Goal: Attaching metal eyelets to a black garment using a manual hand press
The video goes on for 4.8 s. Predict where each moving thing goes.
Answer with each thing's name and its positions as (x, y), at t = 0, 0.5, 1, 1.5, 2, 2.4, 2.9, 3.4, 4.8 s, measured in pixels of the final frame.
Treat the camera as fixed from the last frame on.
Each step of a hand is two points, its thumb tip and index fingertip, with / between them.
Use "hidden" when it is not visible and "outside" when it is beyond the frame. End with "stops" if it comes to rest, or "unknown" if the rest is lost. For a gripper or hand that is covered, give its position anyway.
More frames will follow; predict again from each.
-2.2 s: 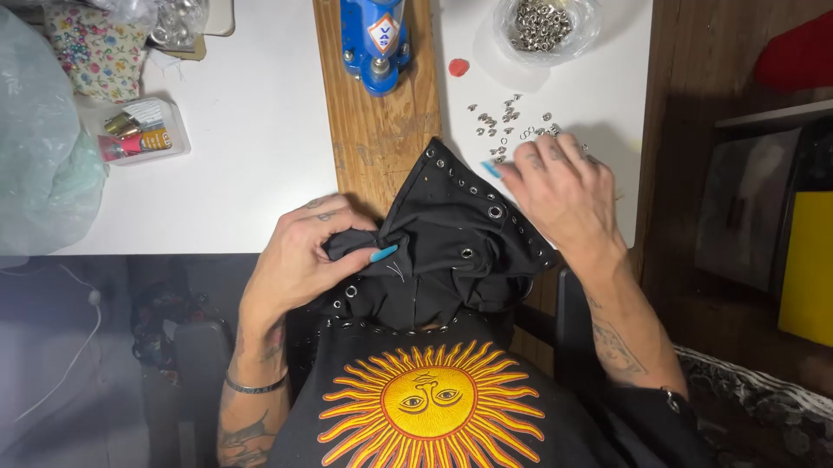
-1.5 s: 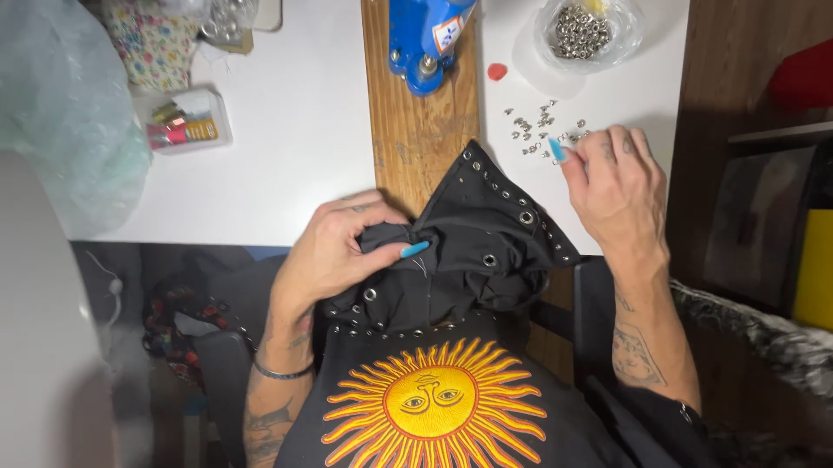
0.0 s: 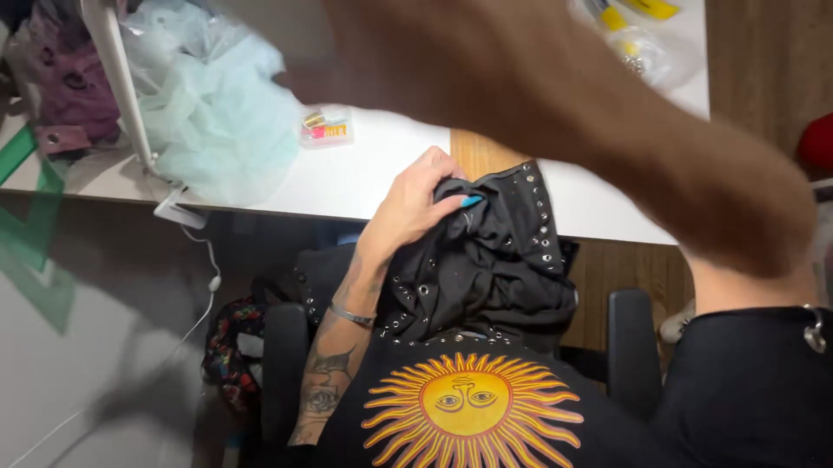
black garment with metal eyelets: (475, 260) (468, 272) (478, 258) (495, 249) (478, 246) (470, 246) (464, 255) (465, 258) (456, 253)
left hand: (473, 205)/(463, 188) (466, 210)/(458, 188) (463, 208)/(460, 194) (460, 202)/(462, 190) (458, 202)/(457, 191) (456, 203)/(456, 192) (459, 206)/(455, 193) (458, 207)/(455, 194) (447, 205)/(449, 196)

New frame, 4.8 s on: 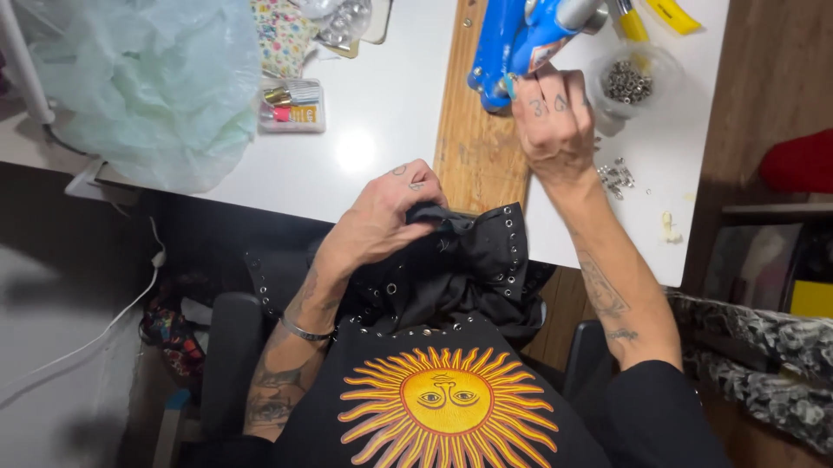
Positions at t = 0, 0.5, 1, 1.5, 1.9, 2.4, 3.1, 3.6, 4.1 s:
black garment with metal eyelets: (440, 276) (446, 274) (453, 278) (451, 281) (458, 277) (454, 274) stops
small silver eyelet: hidden hidden hidden (559, 74) (549, 98) hidden hidden (495, 175) hidden
right hand: (517, 77)/(520, 84) (517, 77)/(521, 72) (514, 86)/(521, 104) (562, 90)/(560, 78) (565, 110)/(561, 105) (556, 99)/(548, 105) (494, 180)/(500, 183) (512, 164)/(533, 174) (485, 179)/(508, 170)

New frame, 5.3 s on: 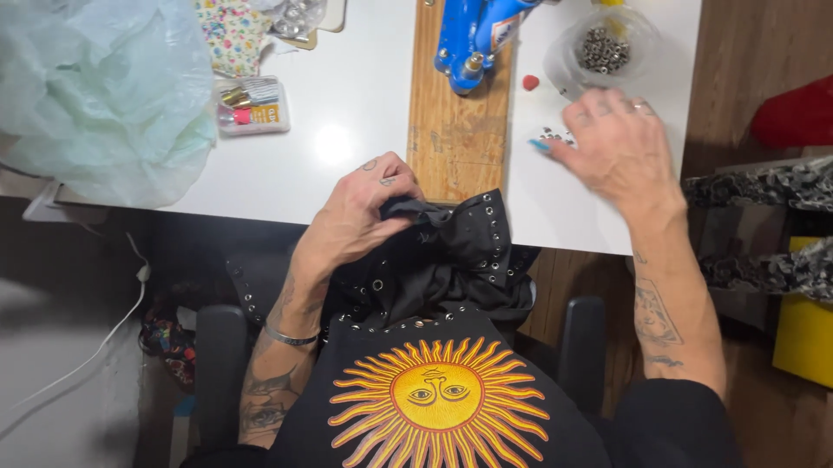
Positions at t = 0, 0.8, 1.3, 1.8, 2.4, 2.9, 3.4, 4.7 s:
black garment with metal eyelets: (427, 263) (429, 268) (427, 270) (427, 275) (428, 273) (429, 271) (451, 260) (456, 253)
small silver eyelet: hidden hidden (503, 61) (475, 64) hidden hidden hidden hidden
left hand: (417, 213)/(419, 205) (418, 215)/(422, 209) (416, 216)/(421, 208) (415, 217)/(418, 210) (419, 219)/(420, 210) (429, 224)/(424, 207) (445, 198)/(438, 203) (429, 260)/(444, 270)
right hand: (542, 138)/(578, 118) (533, 117)/(555, 115) (516, 69)/(523, 67) (481, 66)/(493, 55) (473, 62)/(487, 49) (499, 144)/(504, 111) (507, 172)/(498, 192) (515, 280)/(519, 303)

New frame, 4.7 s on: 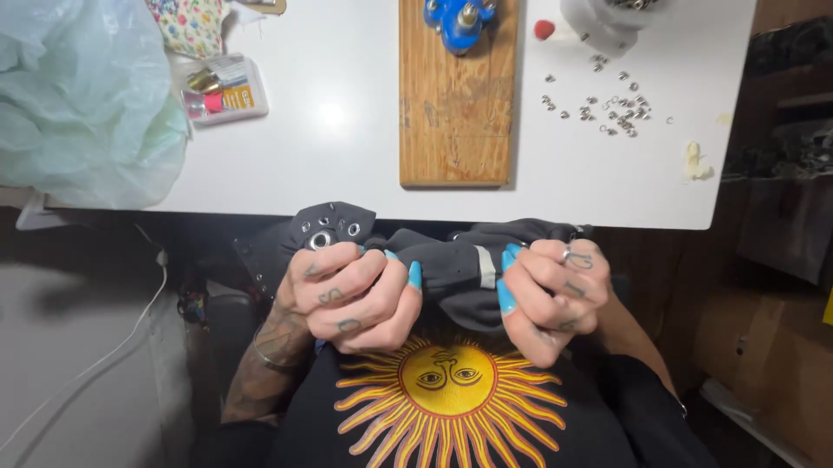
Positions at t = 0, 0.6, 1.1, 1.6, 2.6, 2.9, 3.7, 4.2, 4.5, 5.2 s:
black garment with metal eyelets: (436, 266) (431, 279) (423, 288) (422, 276) (439, 212) (443, 190) (431, 182) (432, 177) (428, 176) (442, 209)
left hand: (395, 291)/(418, 293) (393, 346)/(415, 336) (415, 278)/(400, 257) (412, 229)/(413, 240) (437, 74)/(425, 84) (438, 18)/(422, 37) outside/(410, 27) (435, 10)/(427, 12) (434, 17)/(421, 19) (457, 63)/(454, 27)
right hand: (507, 290)/(511, 313) (529, 314)/(504, 342) (470, 278)/(473, 254) (446, 233)/(433, 229) (486, 81)/(468, 70) (491, 28)/(468, 7) (468, 2)/outside (469, 3)/outside (468, 14)/outside (472, 22)/(468, 2)

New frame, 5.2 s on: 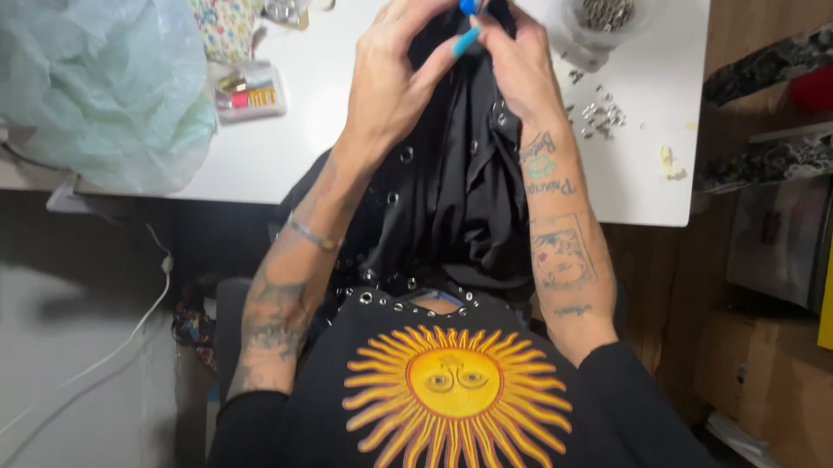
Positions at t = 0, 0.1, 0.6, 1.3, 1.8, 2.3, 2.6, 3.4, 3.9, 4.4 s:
black garment with metal eyelets: (445, 175) (446, 169) (439, 164) (436, 143) (436, 135) (433, 144) (460, 133) (468, 138) (467, 138) (450, 148)
left hand: (461, 32)/(458, 2) (474, 26)/outside (460, 24)/outside (471, 17)/outside (469, 19)/outside (475, 22)/outside (479, 21)/outside (478, 21)/outside (482, 16)/outside (472, 20)/outside
right hand: (472, 10)/outside (473, 10)/outside outside/(464, 21) outside/(491, 25) (492, 1)/outside (491, 56)/(484, 19) (649, 118)/(664, 95) (588, 176)/(604, 167) (575, 204)/(584, 189) (590, 196)/(593, 191)

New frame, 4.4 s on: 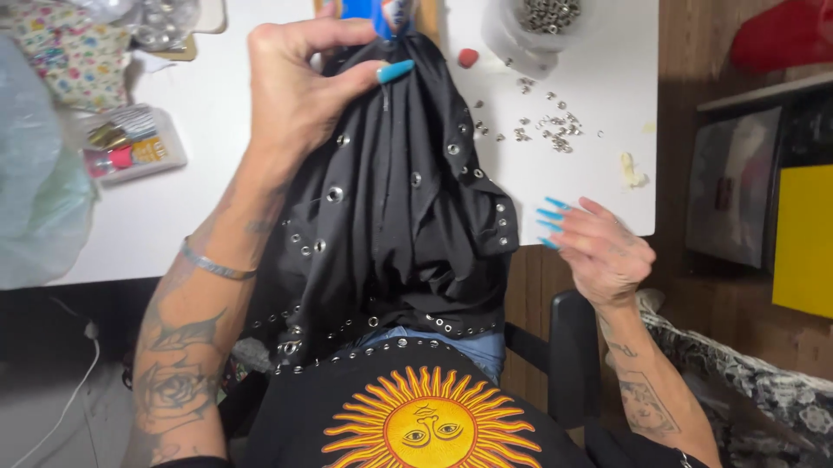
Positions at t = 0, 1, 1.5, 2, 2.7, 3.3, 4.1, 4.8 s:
black garment with metal eyelets: (388, 208) (365, 228) (362, 217) (364, 218) (363, 218) (365, 217) stops
left hand: (393, 58)/(379, 29) (381, 70)/(377, 31) (387, 61)/(379, 29) (388, 63)/(379, 31) (385, 66)/(373, 26) (387, 65)/(378, 34) (388, 61)/(379, 33) (387, 56)/(383, 31)
right hand: (551, 239)/(555, 232) (372, 40)/(392, 51) (381, 50)/(387, 39) (382, 58)/(389, 37) (387, 61)/(405, 5) (378, 45)/(387, 34) (381, 48)/(383, 40) (376, 52)/(386, 28)

